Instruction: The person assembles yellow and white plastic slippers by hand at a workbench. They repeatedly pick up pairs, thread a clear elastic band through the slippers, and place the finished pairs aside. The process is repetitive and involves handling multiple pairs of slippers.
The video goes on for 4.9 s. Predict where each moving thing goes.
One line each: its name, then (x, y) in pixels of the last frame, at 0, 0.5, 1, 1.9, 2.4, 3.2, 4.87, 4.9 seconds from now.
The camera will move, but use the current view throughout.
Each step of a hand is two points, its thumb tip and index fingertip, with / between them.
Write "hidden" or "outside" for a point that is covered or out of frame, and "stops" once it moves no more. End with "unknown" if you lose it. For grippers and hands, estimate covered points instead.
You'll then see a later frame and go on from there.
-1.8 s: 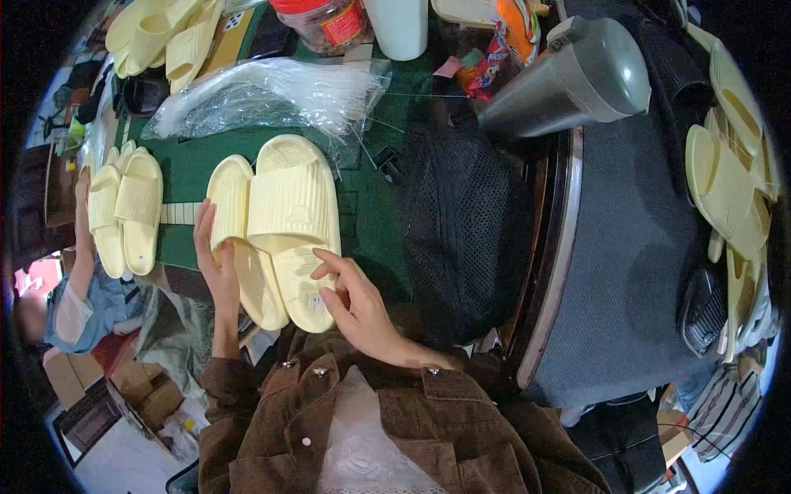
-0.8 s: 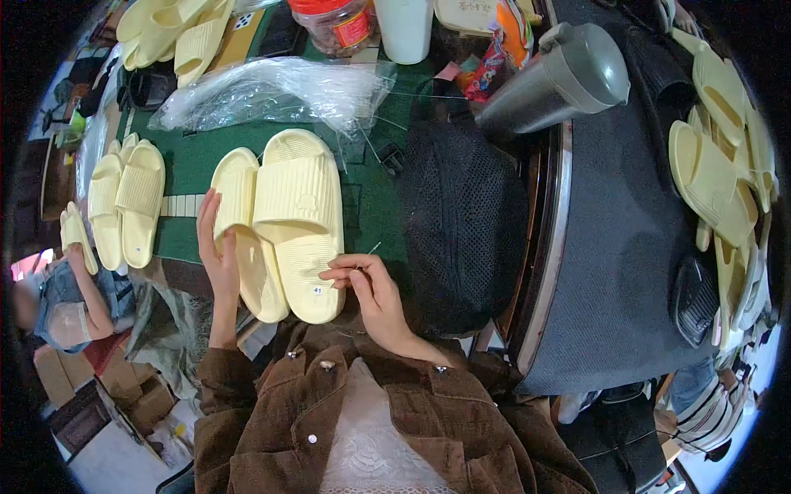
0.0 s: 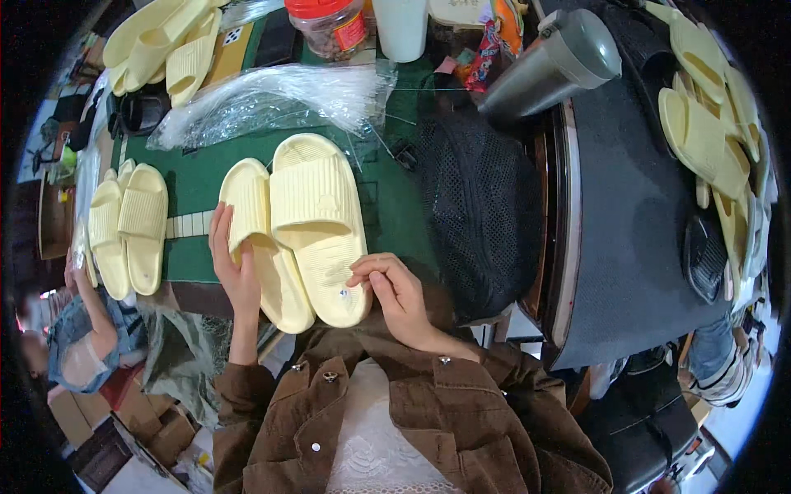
pale yellow slipper: (263, 245) (268, 243) (272, 244) (290, 243) (303, 249) (310, 258) (272, 297) (272, 297)
pale yellow slipper with size sticker: (319, 228) (321, 228) (325, 232) (338, 232) (358, 239) (376, 236) stops
clear elastic band: hidden hidden (388, 250) (385, 227) (382, 237) (377, 252) (363, 358) (339, 283)
left hand: (243, 242)/(230, 206) (249, 241)/(234, 205) (250, 238)/(236, 205) (274, 232)/(259, 203) (292, 240)/(277, 208) (302, 265)/(283, 230) (265, 368)/(260, 304) (299, 365)/(276, 312)
right hand: (373, 272)/(358, 270) (380, 268)/(365, 265) (383, 263)/(368, 262) (381, 246)/(367, 247) unknown

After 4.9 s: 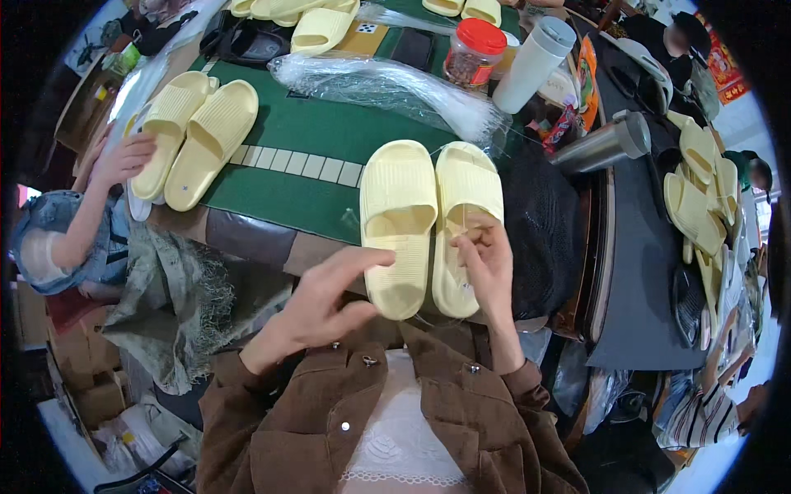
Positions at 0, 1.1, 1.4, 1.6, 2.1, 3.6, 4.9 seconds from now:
pale yellow slipper with size sticker: (467, 227) (465, 226) (465, 223) (464, 226) (457, 240) (452, 247) (449, 245)
clear elastic band: (442, 247) (437, 244) (436, 207) (434, 211) (426, 224) (411, 143) (438, 144)
left hand: (385, 315)/(389, 248) (448, 247)/(417, 216) (445, 228)/(421, 208) (445, 246)/(416, 212) (429, 246)/(412, 230) (438, 238)/(416, 225) (433, 151)/(429, 139)
right hand: (463, 236)/(460, 224) (455, 223)/(458, 216) (434, 201)/(445, 221) (436, 204)/(444, 228) (423, 231)/(435, 240) (412, 146)/(428, 143) (445, 138)/(444, 142)

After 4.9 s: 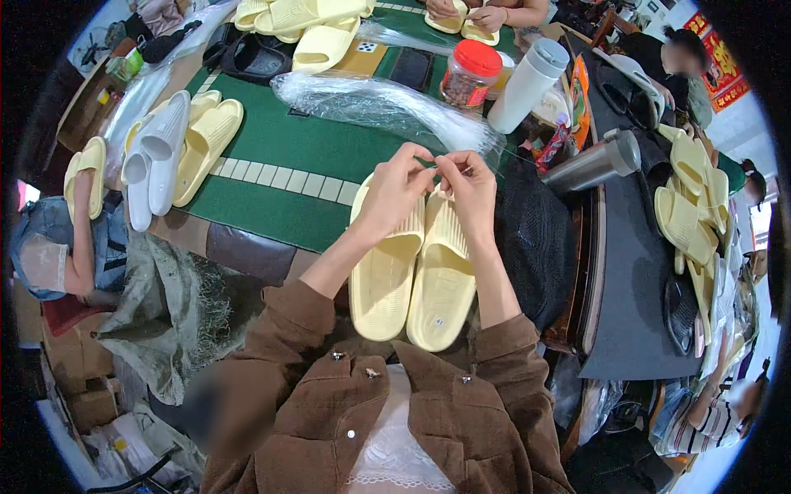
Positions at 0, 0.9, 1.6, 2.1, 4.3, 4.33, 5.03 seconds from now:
left hand: (430, 173)/(426, 161) (423, 166)/(424, 166) (422, 164)/(420, 165) (414, 159)/(411, 161) (417, 165)/(417, 150) (418, 167)/(419, 153) (412, 161)/(420, 168)
right hand: (441, 159)/(441, 163) (437, 165)/(435, 163) (434, 167)/(438, 163) (433, 166)/(434, 161) (454, 155)/(441, 148) (455, 154)/(441, 148) (616, 230)/(590, 236)

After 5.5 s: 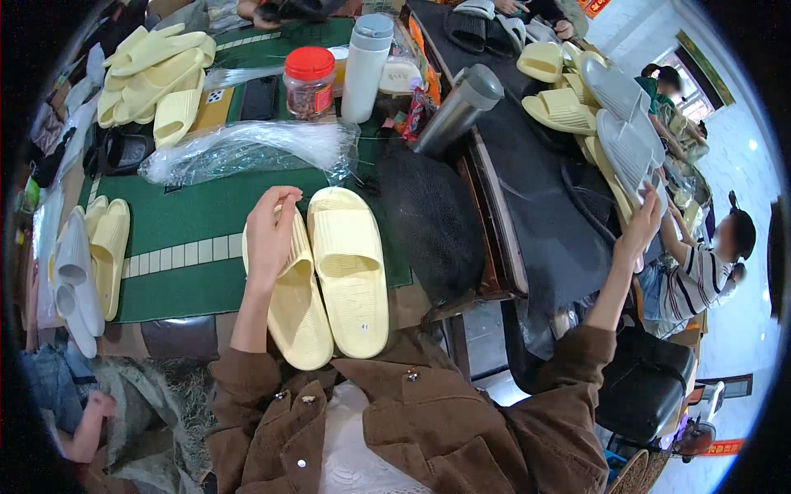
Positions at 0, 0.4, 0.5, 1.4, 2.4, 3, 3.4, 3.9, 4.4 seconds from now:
pale yellow slipper: (292, 282) (290, 283) (288, 284) (291, 283) (296, 283) (282, 277) (249, 281) (83, 256) (86, 252)
pale yellow slipper with size sticker: (349, 269) (349, 269) (349, 269) (349, 269) (349, 269) (351, 268) (316, 267) (130, 254) (117, 254)
white slipper: (628, 161) (626, 157) (625, 159) (683, 177) (573, 251) (570, 253) (571, 247) (568, 249) (559, 254)
white slipper with size sticker: hidden hidden hidden (644, 186) (608, 222) (606, 219) (605, 216) (605, 222) (602, 230)
clear elastic band: (300, 198) (300, 199) (299, 199) (298, 193) (300, 194) (294, 193) (260, 196) hidden hidden
clear elastic band: (541, 246) (589, 257) (597, 259) hidden hidden hidden hidden hidden hidden
left hand: (289, 197)/(294, 193) (291, 199)/(295, 196) (291, 199)/(295, 196) (291, 200)/(296, 197) (284, 230)/(291, 221) (340, 315)/(329, 275) (302, 287)/(284, 262) (110, 255)/(107, 254) (78, 258)/(73, 251)
right hand: (650, 189)/(642, 183) (632, 164)/(630, 172) (636, 174)/(632, 179) (688, 217)/(687, 208) (588, 274)/(585, 280) (597, 257)/(605, 240) (596, 249)/(594, 243) (591, 248)/(592, 239) (581, 252)/(586, 246)

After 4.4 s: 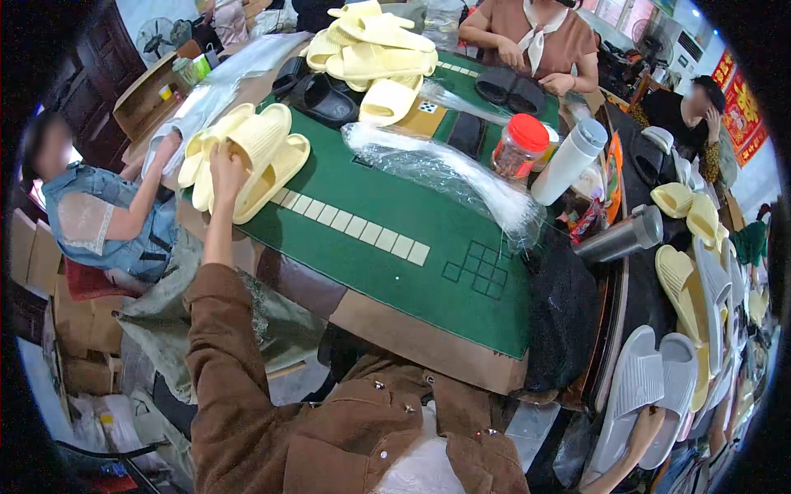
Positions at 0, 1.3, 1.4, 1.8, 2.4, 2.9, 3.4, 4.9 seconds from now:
white slipper: (630, 395) (405, 298) (407, 298) (411, 301) (405, 299) (401, 296) (422, 307) (422, 307)
white slipper with size sticker: (674, 389) (480, 279) (480, 281) (478, 281) (477, 285) (458, 297) (485, 318) (485, 318)
clear elastic band: hidden hidden (462, 384) (467, 399) hidden hidden hidden (452, 345)
left hand: (232, 153)/(230, 144) (342, 227)/(351, 211) (364, 242)/(370, 218) (397, 272)/(387, 220) (406, 280)/(417, 241) (411, 284)/(413, 242) (439, 288)/(446, 244) (476, 339)/(504, 313)
right hand: (648, 402)/(653, 398) (438, 289)/(442, 278) (438, 287)/(445, 275) (471, 299)/(482, 274) (500, 297)/(516, 272) (491, 309)/(495, 291) (548, 307)/(534, 294) (479, 355)/(463, 347)

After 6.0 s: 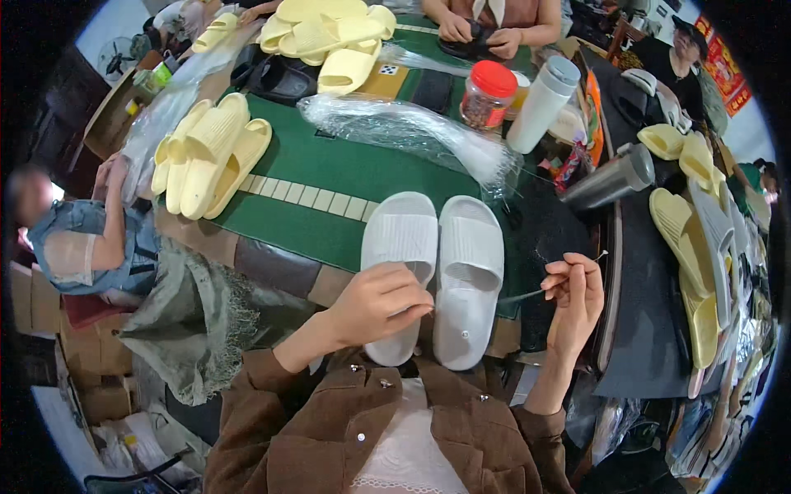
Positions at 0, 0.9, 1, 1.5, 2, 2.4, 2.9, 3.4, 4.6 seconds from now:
clear elastic band: (519, 298) (417, 343) (418, 342) (424, 363) (430, 322) (429, 313) (438, 281) (407, 189) (407, 183)
left hand: (425, 310)/(424, 302) (387, 344)/(387, 338) (386, 347)/(388, 342) (379, 352)/(379, 346) (394, 320)/(392, 314) (409, 303)/(411, 278) (449, 297)/(419, 272) (446, 283)/(422, 275) (450, 282)/(427, 272)
right hand: (581, 265)/(566, 256) (448, 344)/(430, 306) (445, 332)/(433, 303) (472, 369)/(472, 360) (468, 332)/(470, 312) (458, 320)/(468, 279) (449, 292)/(457, 267) (470, 289)/(466, 275) (472, 196)/(475, 190)

